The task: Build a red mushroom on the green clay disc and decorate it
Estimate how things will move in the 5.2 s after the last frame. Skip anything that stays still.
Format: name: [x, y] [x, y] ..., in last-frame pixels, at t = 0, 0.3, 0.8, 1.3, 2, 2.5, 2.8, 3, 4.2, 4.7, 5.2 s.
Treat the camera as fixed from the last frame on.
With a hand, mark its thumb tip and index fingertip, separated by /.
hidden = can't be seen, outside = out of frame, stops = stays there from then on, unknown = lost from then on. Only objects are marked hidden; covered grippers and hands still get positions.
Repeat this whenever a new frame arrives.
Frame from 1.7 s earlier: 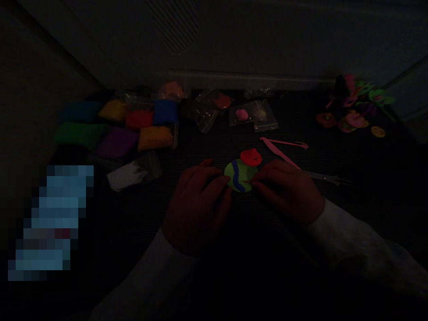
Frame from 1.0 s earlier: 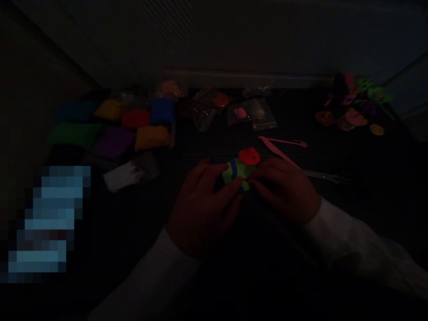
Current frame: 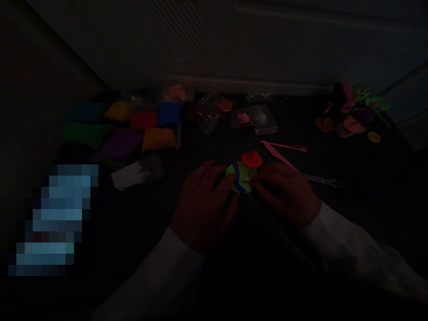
thin rolled brown clay rope: hidden hidden hidden hidden [287, 168] [257, 218] [258, 207] [264, 198] [277, 197] [283, 194] [279, 200]
left hand: [235, 195]/[236, 177] [235, 195]/[236, 177] [240, 200]/[247, 181] [242, 201]/[247, 178] [220, 177]/[218, 171] [255, 220]/[253, 213] [247, 206]/[247, 203] [245, 204]/[245, 197] [209, 167]/[205, 159] [208, 170]/[203, 162] unknown
right hand: [256, 187]/[252, 181] [256, 187]/[252, 183] [255, 186]/[253, 183] [258, 186]/[254, 183] [289, 177]/[283, 170] [258, 238]/[252, 220] [271, 212]/[266, 196] [280, 199]/[276, 183] [289, 193]/[280, 180] [300, 194]/[287, 180] [299, 196]/[286, 182]

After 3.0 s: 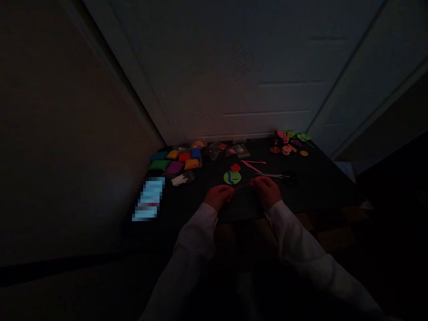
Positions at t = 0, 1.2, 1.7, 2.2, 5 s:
thin rolled brown clay rope: [243, 185] [249, 184] [250, 180] [248, 183] [251, 184]
left hand: [233, 189]/[234, 189] [214, 174]/[212, 172] [214, 176]/[212, 174] unknown
right hand: [248, 183]/[248, 178] [252, 180]/[250, 176] [255, 177]/[251, 174] [255, 178]/[251, 175] [249, 183]/[248, 179]

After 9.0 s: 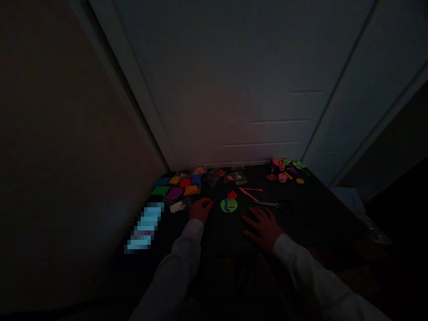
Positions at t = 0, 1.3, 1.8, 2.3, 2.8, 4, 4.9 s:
left hand: [212, 203]/[210, 200] [213, 203]/[211, 200] [212, 202]/[210, 199] [209, 204]/[210, 204] [212, 204]/[211, 199] [252, 220]/[250, 219] [239, 224]/[240, 226]
right hand: [246, 234]/[243, 216] [246, 233]/[246, 212] [245, 233]/[244, 212] [248, 237]/[246, 210] [251, 217]/[245, 207] [247, 214]/[247, 211] [252, 233]/[242, 214]

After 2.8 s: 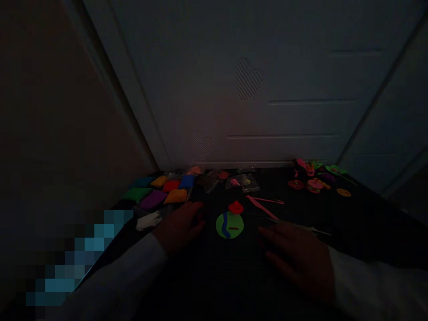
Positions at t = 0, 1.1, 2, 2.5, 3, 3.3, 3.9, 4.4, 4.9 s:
thin rolled brown clay rope: hidden hidden hidden hidden hidden hidden [250, 236] [234, 233] [259, 258]
left hand: [204, 222]/[204, 212] [277, 266]/[271, 261] [247, 268]/[249, 272] [250, 269]/[251, 270] [249, 269]/[250, 272] [250, 268]/[250, 271] [266, 312]/[257, 312] outside/[257, 316] [252, 268]/[248, 273]
right hand: [271, 254]/[258, 231] [262, 247]/[262, 240] [274, 294]/[254, 244] [274, 291]/[255, 241] [273, 290]/[255, 240] [271, 272]/[256, 233] [256, 239]/[253, 236] [240, 236]/[238, 231] [267, 261]/[265, 258]

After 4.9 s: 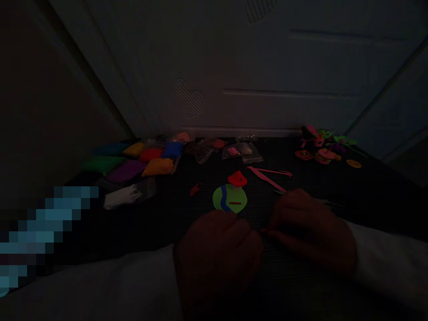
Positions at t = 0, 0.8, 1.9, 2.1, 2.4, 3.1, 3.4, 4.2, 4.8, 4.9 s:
pink plastic clay knife: [264, 177] [264, 177] [287, 166] [313, 185] [313, 176] [277, 233] [275, 234] [276, 236] [285, 218] [289, 207]
black-handled scissors: [325, 202] [325, 202] [325, 202] [307, 198] [314, 184] [323, 189] stops
left hand: [257, 244]/[251, 249] [260, 242]/[255, 246] [267, 254]/[267, 253] [266, 255]/[266, 254] [266, 254]/[266, 253] [263, 255]/[268, 240] [265, 257]/[267, 245] [267, 258]/[265, 245] [264, 256]/[265, 246] [263, 255]/[266, 246]
right hand: [273, 235]/[270, 232] [288, 197]/[280, 192] [292, 168]/[288, 168] [313, 192]/[311, 186] [312, 183]/[318, 184] [299, 248]/[270, 223] [301, 253]/[271, 230] [299, 253]/[270, 231] [307, 235]/[279, 212] [309, 225]/[284, 204]

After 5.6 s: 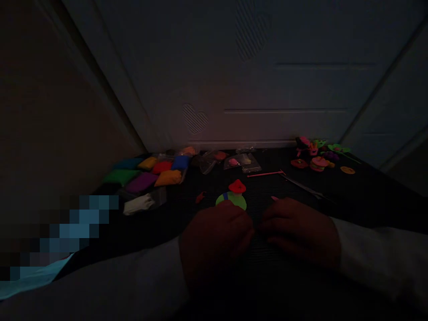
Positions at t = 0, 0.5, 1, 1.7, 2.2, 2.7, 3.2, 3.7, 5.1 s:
left hand: [249, 229]/[248, 231] [204, 198]/[200, 199] [209, 189]/[208, 183] [215, 190]/[213, 187] stops
right hand: [271, 240]/[258, 233] [268, 231]/[260, 230] [268, 235]/[259, 226] [271, 240]/[266, 236] [274, 254]/[252, 225] [288, 283]/[258, 244] [285, 281]/[257, 234] [283, 272]/[256, 232] [277, 277]/[251, 229]

